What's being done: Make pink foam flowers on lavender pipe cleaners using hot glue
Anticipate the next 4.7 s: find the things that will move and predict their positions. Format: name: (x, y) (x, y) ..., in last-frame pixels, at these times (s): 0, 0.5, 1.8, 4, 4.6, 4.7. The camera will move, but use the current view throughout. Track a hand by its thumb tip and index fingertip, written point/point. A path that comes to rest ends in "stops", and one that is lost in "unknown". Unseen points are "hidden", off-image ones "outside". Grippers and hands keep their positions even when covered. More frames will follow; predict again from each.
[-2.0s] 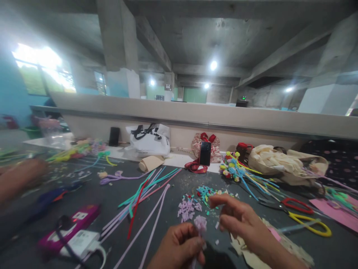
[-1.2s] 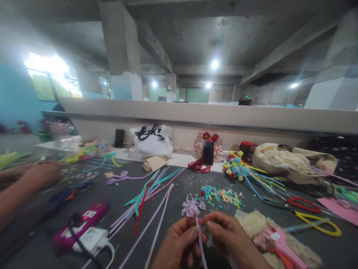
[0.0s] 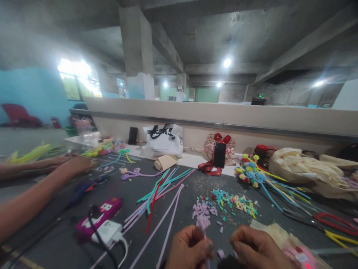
lavender pipe cleaner with foam flower: (204, 229) (211, 230) (165, 201) (212, 226) stops
left hand: (214, 243)/(205, 246) (218, 246)/(211, 245) (166, 204)/(168, 199) (216, 225)/(216, 230) (215, 226)/(215, 232) (216, 227)/(216, 233)
right hand: (231, 246)/(238, 256) (213, 258)/(208, 268) (270, 249)/outside outside outside outside

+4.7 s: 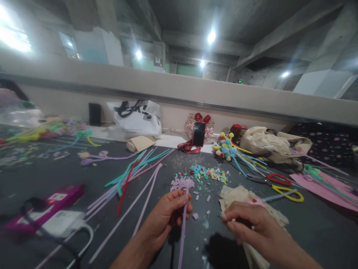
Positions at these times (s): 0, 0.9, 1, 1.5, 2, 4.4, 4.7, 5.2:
lavender pipe cleaner with foam flower: (186, 197) (192, 199) (194, 201) (185, 194) (187, 198) (182, 188) (187, 178) (188, 180)
left hand: (190, 197)/(189, 203) (195, 201)/(198, 205) (197, 204)/(198, 206) (187, 193)/(189, 198) (190, 198)/(192, 194) (186, 188)/(186, 191) (190, 176)/(192, 179) (192, 181)/(192, 186)
right hand: (226, 228)/(222, 232) (202, 207)/(207, 216) (199, 204)/(206, 214) (212, 185)/(214, 196) (193, 206)/(189, 202) (216, 242)/(209, 237) (197, 192)/(195, 195) (203, 183)/(199, 187)

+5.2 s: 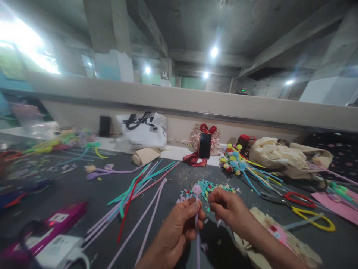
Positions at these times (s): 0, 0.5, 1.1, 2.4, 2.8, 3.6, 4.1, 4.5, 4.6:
lavender pipe cleaner with foam flower: (197, 202) (202, 206) (202, 206) (203, 207) (201, 205) (203, 206) (204, 208) (233, 231) (249, 243)
pink hot glue gun: (278, 234) (278, 234) (278, 234) (278, 234) (278, 234) (278, 234) (278, 234) (278, 243) (279, 242)
small lavender foam piece: (219, 223) (209, 213) (209, 213) (208, 213) (208, 213) (209, 211) (211, 215) (243, 250) (261, 265)
left hand: (201, 204)/(201, 209) (208, 212)/(205, 212) (209, 210)/(206, 219) (210, 212)/(205, 221) (206, 207)/(204, 214) (210, 212)/(209, 218) (210, 213)/(206, 222) (242, 246)/(236, 254) (259, 262)/(251, 266)
right hand: (213, 204)/(209, 208) (210, 215)/(210, 202) (211, 215)/(211, 215) (212, 217)/(212, 220) (218, 207)/(210, 202) (213, 210)/(213, 214) (223, 217)/(221, 213) (295, 262)/(297, 262) (294, 261)/(297, 263)

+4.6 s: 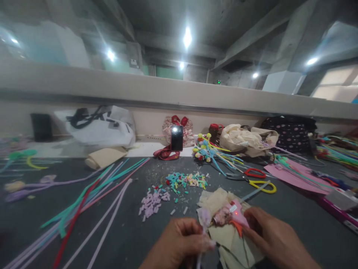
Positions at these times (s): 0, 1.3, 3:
lavender pipe cleaner with foam flower: (205, 226) (208, 212) hidden
pink hot glue gun: (236, 214) (267, 181) (208, 196)
small lavender foam piece: (213, 243) (216, 222) (183, 211)
left hand: (210, 242)/(205, 246) (216, 224)/(212, 224) (181, 203)/(180, 203)
right hand: (246, 227)/(248, 227) (263, 190)/(259, 193) (196, 191)/(189, 193)

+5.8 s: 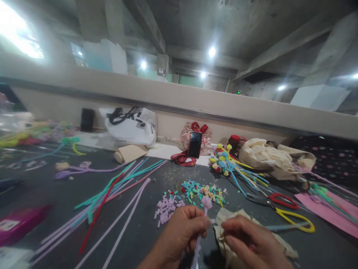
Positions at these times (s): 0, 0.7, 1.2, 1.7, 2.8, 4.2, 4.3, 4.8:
lavender pipe cleaner with foam flower: (205, 211) (211, 216) (214, 228) (214, 229) (214, 230) (223, 225) (208, 203) (199, 198)
left hand: (210, 219)/(205, 226) (211, 228)/(208, 232) (204, 236)/(209, 248) (205, 239)/(210, 250) (205, 239)/(212, 252) (221, 227)/(215, 240) (209, 212)/(208, 220) (197, 200)/(200, 208)

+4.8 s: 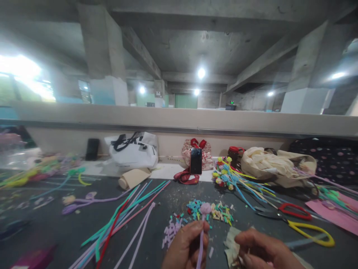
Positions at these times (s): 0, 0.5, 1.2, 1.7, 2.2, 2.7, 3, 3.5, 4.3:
lavender pipe cleaner with foam flower: (204, 217) (209, 223) outside outside outside outside outside outside hidden
pink hot glue gun: outside outside (277, 259) (297, 238) outside (327, 263) outside outside hidden
left hand: (202, 221)/(207, 229) (209, 227)/(212, 234) outside outside outside outside outside outside unknown

